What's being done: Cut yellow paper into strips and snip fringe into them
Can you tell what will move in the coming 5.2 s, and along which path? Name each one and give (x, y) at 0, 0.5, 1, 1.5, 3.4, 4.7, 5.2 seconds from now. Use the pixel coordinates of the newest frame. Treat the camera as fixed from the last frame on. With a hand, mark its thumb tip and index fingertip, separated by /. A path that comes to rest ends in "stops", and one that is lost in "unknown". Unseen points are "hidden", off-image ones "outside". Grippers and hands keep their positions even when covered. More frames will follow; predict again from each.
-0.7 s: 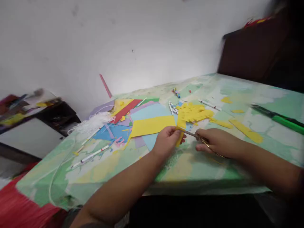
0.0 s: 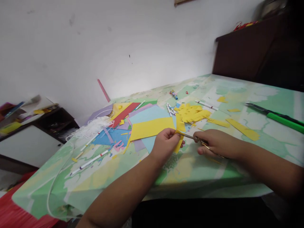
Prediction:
small fringed yellow paper strip: (180, 139) (179, 137) (178, 136) (180, 135) (179, 131) (177, 133) (178, 133)

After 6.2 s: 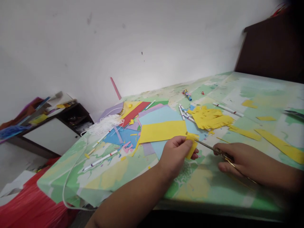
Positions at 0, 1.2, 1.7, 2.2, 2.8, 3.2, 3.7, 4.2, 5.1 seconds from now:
small fringed yellow paper strip: (192, 144) (194, 146) (194, 145) (198, 145) (193, 144) (185, 142) (189, 144) (190, 142) (194, 141)
left hand: (194, 139)/(195, 144) (196, 143)/(197, 149) (194, 145)/(196, 149) (199, 146)/(200, 151) (192, 144)/(195, 148) (186, 136)/(187, 139) (191, 137)/(188, 139) (194, 137)/(189, 139) (194, 137)/(191, 138)
right hand: (214, 164)/(219, 160) (213, 166)/(225, 164) (214, 167)/(224, 164) (214, 166)/(227, 165) unknown

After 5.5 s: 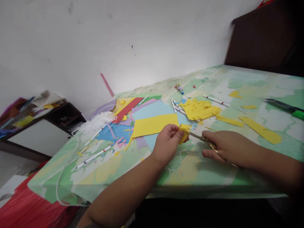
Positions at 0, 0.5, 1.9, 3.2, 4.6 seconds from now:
left hand: (186, 129)/(181, 130) (188, 130)/(180, 131) (189, 133)/(191, 141) (193, 136)/(193, 143) (193, 134)/(193, 141)

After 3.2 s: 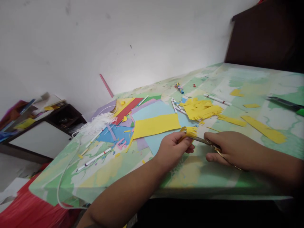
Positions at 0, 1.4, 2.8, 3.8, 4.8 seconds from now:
small fringed yellow paper strip: (190, 132) (190, 130) (185, 128) (188, 128) (189, 127)
left hand: (194, 137)/(194, 144) (194, 135)/(194, 142) (188, 133)/(190, 140) stops

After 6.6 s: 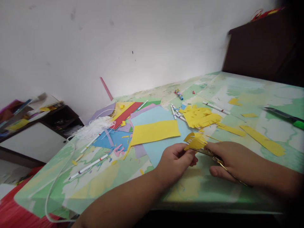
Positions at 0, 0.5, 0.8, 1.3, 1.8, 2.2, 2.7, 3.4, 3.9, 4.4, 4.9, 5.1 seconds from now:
small fringed yellow paper strip: (195, 142) (193, 140) (194, 139) (189, 139) (194, 139) (195, 139) (190, 139) (191, 140) (195, 141) (184, 136) (189, 139) (193, 140)
left hand: (195, 150)/(195, 158) (194, 148)/(194, 157) (194, 148)/(194, 156) (191, 147)/(191, 157) (192, 147)/(193, 158) (191, 146)/(192, 158) (190, 147)/(191, 159) (193, 149)/(193, 159) (193, 149)/(194, 160) (188, 143)/(189, 152) (193, 144)/(192, 151) (196, 145)/(195, 153)
right hand: (206, 169)/(208, 159) (204, 167)/(207, 158) (204, 167)/(209, 158) (204, 165)/(212, 159) (203, 164)/(212, 158) (203, 164)/(211, 158) (204, 164)/(212, 158) (204, 164)/(211, 158) (203, 163)/(212, 159) (203, 164)/(212, 158) (203, 165)/(209, 158) (202, 166)/(210, 159)

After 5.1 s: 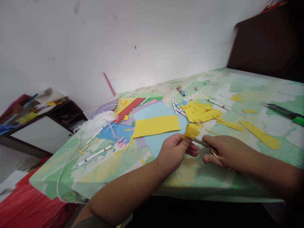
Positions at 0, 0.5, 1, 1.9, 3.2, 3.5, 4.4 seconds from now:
gold-handled metal scissors: (209, 147) (209, 145) (209, 145) (219, 171) outside outside outside
small fringed yellow paper strip: (191, 131) (190, 130) (183, 132) (187, 166) hidden hidden hidden
left hand: (194, 135)/(193, 143) (193, 136)/(193, 141) (191, 136)/(191, 142) (202, 176)/(197, 173) unknown
right hand: (200, 157)/(208, 151) (199, 153)/(209, 150) (201, 152)/(211, 149) (212, 186)/(223, 178) outside outside outside

